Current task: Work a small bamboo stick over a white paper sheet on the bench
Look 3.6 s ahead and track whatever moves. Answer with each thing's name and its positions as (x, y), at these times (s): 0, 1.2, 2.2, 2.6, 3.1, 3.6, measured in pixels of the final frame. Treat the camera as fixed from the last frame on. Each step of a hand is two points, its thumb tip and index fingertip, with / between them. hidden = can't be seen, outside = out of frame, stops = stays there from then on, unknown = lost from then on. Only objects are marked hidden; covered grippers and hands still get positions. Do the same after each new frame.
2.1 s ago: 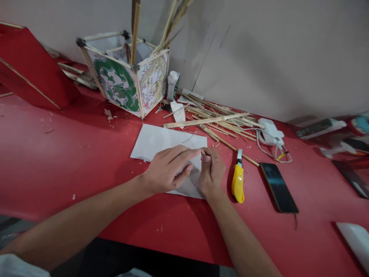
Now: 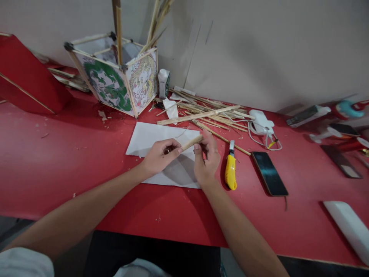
small flat bamboo stick: (191, 143) (192, 145) (194, 148) (178, 155) (174, 157) (171, 154)
left hand: (183, 149)/(180, 153) (185, 151)/(183, 153) (179, 166)/(178, 139) (179, 164)/(179, 140) (176, 162)/(179, 141) (173, 162)/(180, 141)
right hand: (197, 144)/(202, 130) (193, 143)/(195, 147) (187, 144)/(186, 146) (173, 154)/(172, 155) (171, 155)/(173, 162) (173, 153)/(171, 154)

